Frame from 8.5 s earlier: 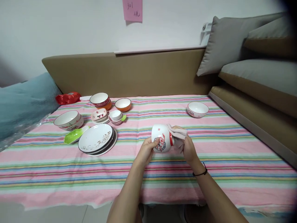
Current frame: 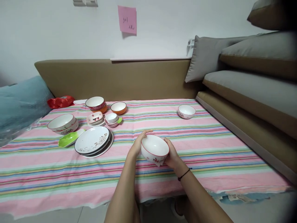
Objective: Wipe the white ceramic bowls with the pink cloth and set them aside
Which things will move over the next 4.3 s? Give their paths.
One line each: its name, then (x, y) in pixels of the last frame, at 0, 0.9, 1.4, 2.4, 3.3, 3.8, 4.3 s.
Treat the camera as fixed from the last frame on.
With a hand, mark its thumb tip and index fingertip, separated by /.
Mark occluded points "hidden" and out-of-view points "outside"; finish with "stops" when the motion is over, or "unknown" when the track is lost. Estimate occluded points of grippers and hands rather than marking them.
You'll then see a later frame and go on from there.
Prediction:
white ceramic bowl with red rim and pattern: (155, 150) (160, 138) (160, 140) (158, 138) (155, 139) (158, 140) (164, 135)
pale pink cloth: hidden (172, 131) (168, 137) (170, 138) (168, 139) (175, 135) (175, 130)
left hand: (147, 135)/(152, 131) (150, 141)/(153, 127) (152, 142)/(158, 131) (154, 140)/(152, 129) (149, 138)/(148, 130) (150, 136)/(150, 130) (160, 137)/(155, 128)

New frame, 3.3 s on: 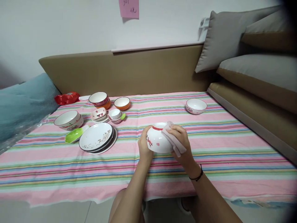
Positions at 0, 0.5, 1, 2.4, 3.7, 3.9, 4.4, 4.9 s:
white ceramic bowl with red rim and pattern: (160, 138) (163, 139) (170, 133) (164, 138) (168, 135) (164, 144) (160, 138) (158, 137)
pale pink cloth: (174, 139) (183, 134) (183, 127) (172, 134) (179, 148) (171, 134) (170, 135) (165, 136)
left hand: (153, 136)/(152, 127) (154, 134)/(154, 128) (165, 135)/(160, 125) (157, 139)/(159, 131) (152, 130)/(159, 131) (149, 127)/(159, 129) (146, 129)/(154, 132) (151, 130)/(155, 129)
right hand: (171, 144)/(168, 131) (170, 138)/(168, 125) (178, 131)/(175, 121) (176, 129)/(164, 127) (173, 133)/(173, 132) (174, 140)/(167, 128) (170, 143)/(164, 128) (165, 141)/(160, 129)

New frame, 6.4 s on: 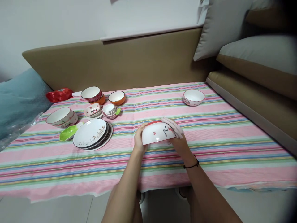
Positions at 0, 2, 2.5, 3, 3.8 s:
white ceramic bowl with red rim and pattern: (158, 133) (164, 135) (158, 153) (156, 135) (159, 133)
pale pink cloth: (174, 127) (178, 144) (179, 158) (173, 152) (164, 145)
left hand: (145, 127)/(150, 124) (148, 123)/(155, 121) (147, 124)/(148, 139) (142, 122)/(141, 134) (148, 123)/(147, 137)
right hand: (167, 132)/(161, 120) (167, 134)/(168, 130) (160, 149)/(156, 145) unknown

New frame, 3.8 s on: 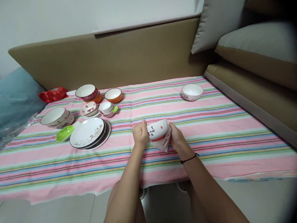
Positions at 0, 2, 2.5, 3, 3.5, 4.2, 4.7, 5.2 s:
white ceramic bowl with red rim and pattern: (157, 130) (153, 131) (154, 132) (154, 135) (155, 133) (155, 136) stops
pale pink cloth: (163, 142) (163, 119) (163, 119) (167, 124) (171, 129) (157, 127) (162, 130) (163, 137)
left hand: (145, 120)/(145, 135) (138, 120)/(141, 131) (139, 120)/(143, 133) (139, 119)/(140, 134) (135, 120)/(136, 132) (145, 123)/(145, 136) stops
right hand: (168, 122)/(169, 131) (166, 124)/(159, 112) (167, 122)/(159, 113) unknown

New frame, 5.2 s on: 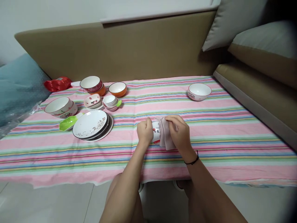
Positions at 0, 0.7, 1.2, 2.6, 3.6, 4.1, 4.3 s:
white ceramic bowl with red rim and pattern: (158, 132) (159, 132) (158, 125) (155, 130) (154, 130) (158, 126) (159, 128)
pale pink cloth: (167, 134) (173, 131) (167, 140) (165, 128) (167, 126) stops
left hand: (149, 117)/(149, 131) (146, 118)/(144, 128) (140, 118)/(141, 123) (145, 117)/(145, 127) (144, 116)/(148, 127) (147, 115)/(153, 120) (147, 117)/(150, 125)
right hand: (171, 121)/(164, 120) (170, 117)/(170, 124) (172, 121)/(171, 126) (168, 117)/(162, 114) unknown

